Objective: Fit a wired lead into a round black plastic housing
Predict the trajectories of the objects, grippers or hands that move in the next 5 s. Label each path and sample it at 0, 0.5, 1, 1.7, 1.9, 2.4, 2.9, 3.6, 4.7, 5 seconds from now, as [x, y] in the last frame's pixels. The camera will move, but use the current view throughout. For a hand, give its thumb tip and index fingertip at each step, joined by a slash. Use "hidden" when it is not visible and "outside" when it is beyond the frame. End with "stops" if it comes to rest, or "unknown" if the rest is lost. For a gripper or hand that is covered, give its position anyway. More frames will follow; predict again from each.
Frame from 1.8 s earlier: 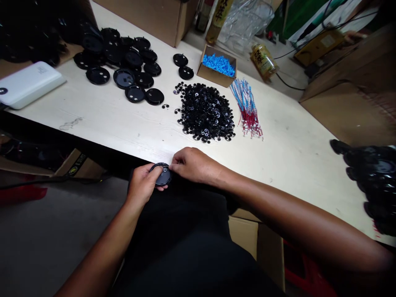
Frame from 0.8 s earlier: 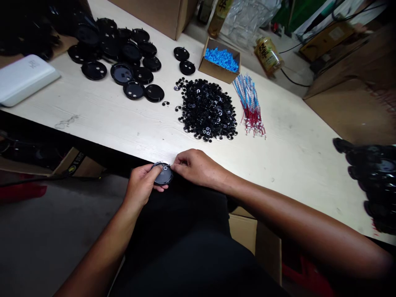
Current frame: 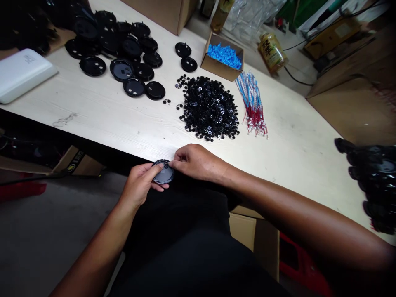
round black plastic housing: [163, 172] [162, 171] [162, 172] [162, 171] [162, 172] [159, 174] [183, 177] [209, 201] [219, 203] [213, 208]
thin metal pick: hidden hidden hidden hidden hidden [181, 158] [238, 156] [253, 155] [281, 127] [283, 123]
left hand: [167, 164]/[166, 171] [165, 163]/[165, 170] [165, 163]/[165, 170] [165, 164]/[164, 171] [165, 163]/[164, 172] [160, 166]/[163, 172] [187, 179]/[186, 178] [224, 203]/[211, 192] [235, 202]/[216, 197] [228, 205]/[211, 203]
right hand: [172, 164]/[178, 170] [171, 164]/[177, 169] [170, 163]/[177, 169] [170, 164]/[176, 169] [169, 165]/[176, 170] [180, 160]/[189, 166] [242, 161]/[239, 161] [259, 162]/[252, 159] [287, 133]/[288, 132] [285, 131]/[285, 129]

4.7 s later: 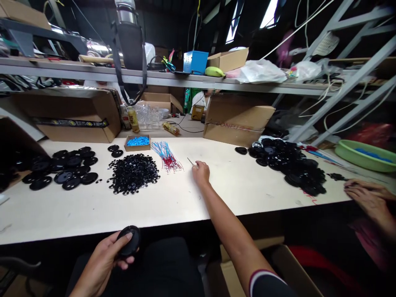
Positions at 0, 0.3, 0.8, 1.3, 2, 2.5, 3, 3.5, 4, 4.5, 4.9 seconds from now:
round black plastic housing: [128, 242] [121, 248] hidden hidden [117, 225] [125, 212] [131, 210] stops
thin metal pick: [191, 162] [188, 160] hidden hidden [163, 152] stops
left hand: [135, 232]/[136, 239] [129, 237]/[129, 247] unknown
right hand: [192, 164]/[195, 163] [189, 163]/[190, 162] [161, 158]/[165, 156] [169, 160]/[171, 158] [178, 157]/[180, 155] [191, 160]/[194, 159] [189, 161]/[193, 160] [190, 160]/[193, 160] [184, 159]/[187, 160] [183, 160]/[185, 162] [189, 157]/[189, 159]

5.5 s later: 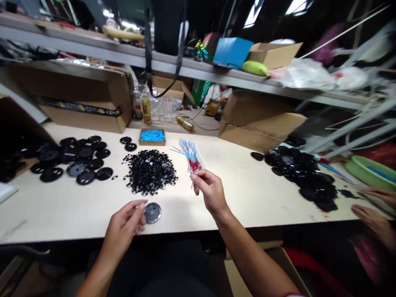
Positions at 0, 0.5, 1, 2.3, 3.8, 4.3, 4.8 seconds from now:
blue-sleeved red wire lead: [191, 171] [133, 195] [120, 201] [125, 203] [121, 212] stops
left hand: [145, 204]/[147, 202] [140, 206]/[142, 205] [123, 210]/[126, 214] [124, 209]/[125, 211] [119, 216]/[126, 211] [120, 217]/[124, 219] [118, 218]/[124, 219]
right hand: [192, 176]/[192, 179] [145, 217]/[142, 219] [129, 207]/[130, 211] [128, 203]/[132, 202] [124, 210]/[124, 213] [126, 210]/[123, 216] [124, 210]/[121, 216]

